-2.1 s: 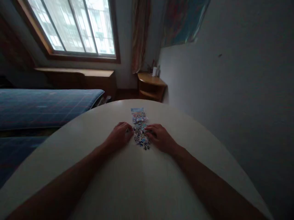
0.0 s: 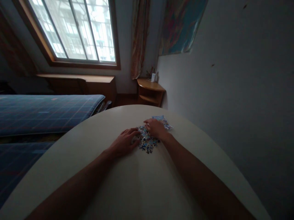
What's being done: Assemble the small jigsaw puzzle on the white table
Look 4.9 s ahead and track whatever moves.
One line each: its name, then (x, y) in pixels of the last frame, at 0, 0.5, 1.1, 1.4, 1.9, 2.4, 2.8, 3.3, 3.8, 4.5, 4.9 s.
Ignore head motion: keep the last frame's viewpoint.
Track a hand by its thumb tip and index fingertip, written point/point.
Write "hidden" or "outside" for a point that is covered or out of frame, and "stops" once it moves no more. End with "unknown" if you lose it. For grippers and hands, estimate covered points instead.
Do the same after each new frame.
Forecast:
pile of loose jigsaw pieces: (147, 140) (147, 141) (146, 142) (147, 140) (147, 140) (142, 139) (141, 138) (142, 136) stops
left hand: (139, 140)/(141, 134) (140, 142)/(143, 133) (139, 142)/(143, 135) (138, 140)/(141, 134) (136, 138)/(139, 133) (136, 138)/(138, 130) (133, 139)/(138, 129) (138, 140)/(137, 129) (138, 140)/(136, 129) (138, 140)/(140, 136) (138, 140)/(140, 136)
right hand: (146, 125)/(144, 123) (146, 128)/(144, 128) (143, 129)/(138, 125) (148, 127)/(147, 127) (148, 131)/(148, 130) (139, 149)/(145, 134) (140, 148)/(141, 132) (145, 142)/(142, 133) (144, 144)/(143, 132) (147, 140)/(144, 136) (148, 139)/(144, 136)

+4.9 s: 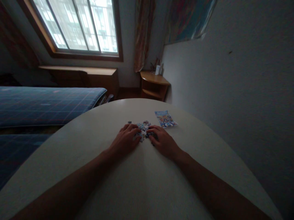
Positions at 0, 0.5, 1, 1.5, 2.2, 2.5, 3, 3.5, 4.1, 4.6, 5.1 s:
left hand: (139, 136)/(141, 132) (139, 136)/(138, 136) (139, 136)/(139, 135) (139, 134)/(140, 135) (142, 140)/(142, 142) (142, 141)/(143, 142) (142, 141)/(143, 141) (143, 147)/(152, 148) (140, 137)/(145, 133) (141, 138)/(145, 127) (135, 135)/(141, 127)
right hand: (150, 136)/(146, 132) (146, 140)/(144, 132) (147, 140)/(144, 132) (146, 143)/(141, 138) (153, 134)/(145, 131) (155, 134)/(147, 132) (153, 138)/(144, 133) (154, 134)/(148, 128) (148, 138)/(143, 128) (148, 139)/(144, 131) (145, 143)/(140, 140)

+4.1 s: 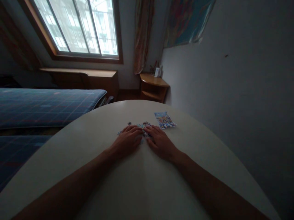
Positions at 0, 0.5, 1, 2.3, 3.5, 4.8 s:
left hand: (140, 137)/(145, 134) (140, 139)/(144, 128) (134, 136)/(141, 128) (138, 136)/(140, 126) (137, 136)/(142, 134) (139, 137)/(142, 135)
right hand: (148, 139)/(143, 129) (147, 139)/(143, 131) (145, 144)/(140, 141) (147, 143)/(143, 132) (148, 144)/(146, 140) (145, 147)/(142, 142)

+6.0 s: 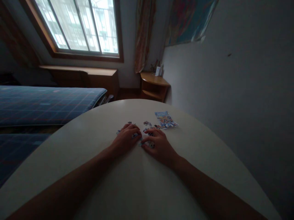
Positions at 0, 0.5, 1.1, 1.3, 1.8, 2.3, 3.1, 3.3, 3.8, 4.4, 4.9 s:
left hand: (140, 136)/(140, 136) (137, 138)/(140, 137) (138, 139)/(141, 139) (138, 139)/(141, 139) (139, 140)/(141, 140) (141, 142)/(144, 141) (132, 131)/(135, 130) (132, 130)/(135, 129) (136, 136)/(138, 134) (143, 137)/(141, 136) (143, 144)/(145, 141)
right hand: (143, 145)/(142, 143) (146, 142)/(145, 139) (146, 142)/(146, 140) (146, 141)/(146, 140) (146, 142)/(146, 141) (151, 139)/(149, 135) (152, 138)/(149, 136) (153, 140)/(149, 136) (152, 141)/(148, 135) (148, 137)/(144, 134) (152, 136)/(146, 134)

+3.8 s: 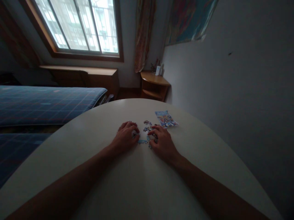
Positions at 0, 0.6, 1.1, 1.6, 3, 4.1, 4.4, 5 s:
left hand: (137, 136)/(139, 133) (144, 136)/(141, 136) (144, 143)/(146, 140) (142, 144)/(143, 142) (143, 143)/(143, 142) (144, 144)/(143, 142) (142, 142)/(141, 140) (143, 142)/(142, 140)
right hand: (152, 141)/(148, 135) (148, 136)/(144, 134) (153, 135)/(146, 134) (149, 137)/(147, 136) (149, 137)/(147, 137) (150, 140)/(146, 135) stops

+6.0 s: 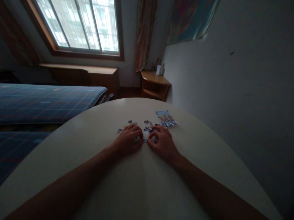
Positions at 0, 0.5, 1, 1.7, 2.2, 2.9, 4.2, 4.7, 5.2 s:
left hand: (141, 139)/(142, 140) (142, 142)/(145, 141) (142, 145)/(143, 142) (136, 132)/(138, 132) (128, 122)/(128, 120) (128, 132)/(127, 121) (129, 136)/(130, 134) stops
right hand: (149, 139)/(149, 139) (155, 135)/(152, 134) (152, 145)/(153, 143) (150, 148)/(151, 146) (152, 136)/(150, 129) (155, 137)/(148, 128) (152, 136)/(149, 130) (152, 135)/(149, 129) (146, 149)/(142, 147)

